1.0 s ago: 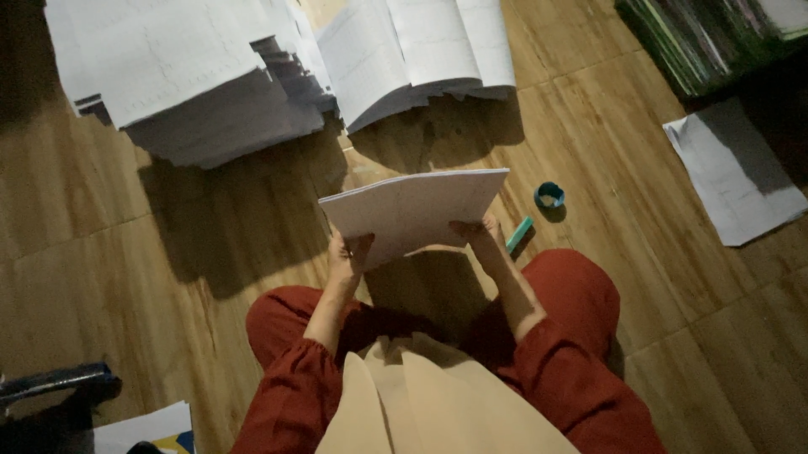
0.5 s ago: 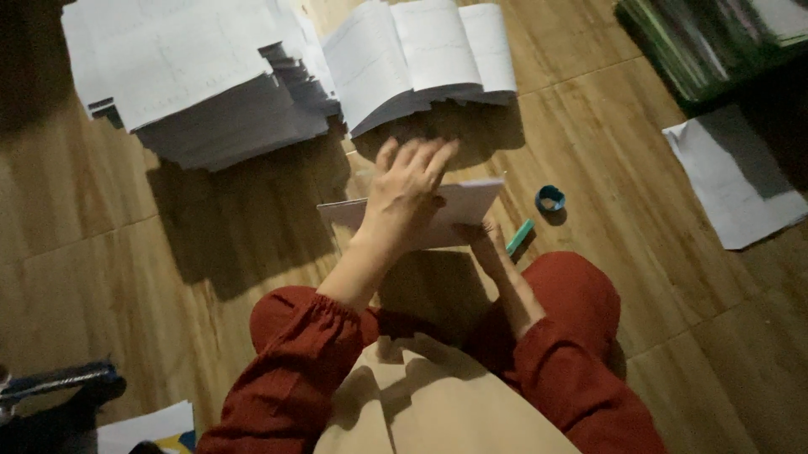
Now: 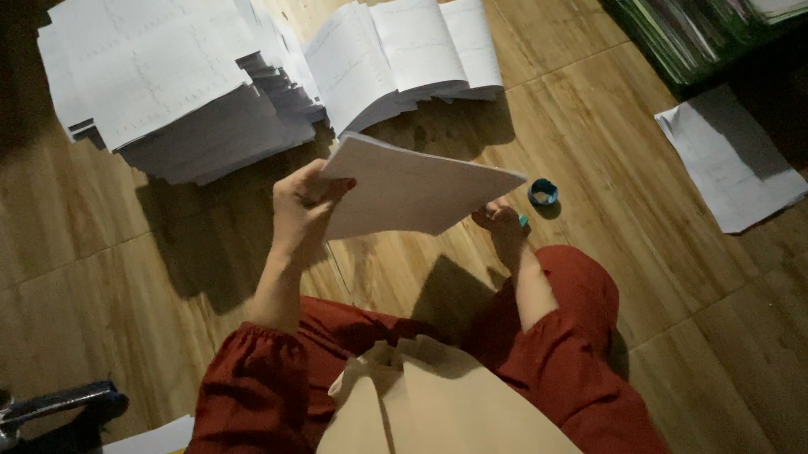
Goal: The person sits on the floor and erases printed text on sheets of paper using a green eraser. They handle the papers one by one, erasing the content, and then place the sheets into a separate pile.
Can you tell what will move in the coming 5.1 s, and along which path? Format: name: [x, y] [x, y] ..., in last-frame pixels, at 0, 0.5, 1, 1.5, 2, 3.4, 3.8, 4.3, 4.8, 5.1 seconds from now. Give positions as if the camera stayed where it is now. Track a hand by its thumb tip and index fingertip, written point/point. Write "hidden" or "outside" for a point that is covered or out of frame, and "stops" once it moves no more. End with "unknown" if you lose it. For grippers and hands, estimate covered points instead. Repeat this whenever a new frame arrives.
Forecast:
thin sheaf of white printed sheets: [414, 189] [408, 216] [407, 202] [416, 239] [397, 241] stops
left hand: [355, 181]/[350, 177] [339, 234]/[333, 228] [345, 226]/[336, 221] [387, 249]/[378, 251] [374, 243]/[370, 247] [362, 246]/[362, 244] stops
right hand: [511, 182]/[502, 191] [483, 204]/[472, 209] [471, 206]/[484, 201] [446, 214]/[447, 202] [374, 265]/[372, 250] [390, 251]/[389, 214] stops

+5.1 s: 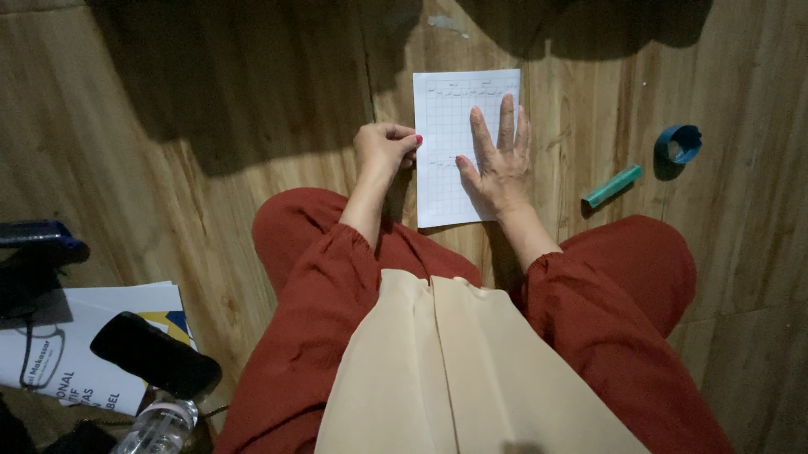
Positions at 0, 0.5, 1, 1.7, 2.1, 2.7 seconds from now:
left hand: [416, 138]/[414, 134] [416, 136]/[415, 133] [416, 137]/[414, 133] [419, 202]/[416, 197] [420, 195]/[415, 190] [414, 171]/[411, 168]

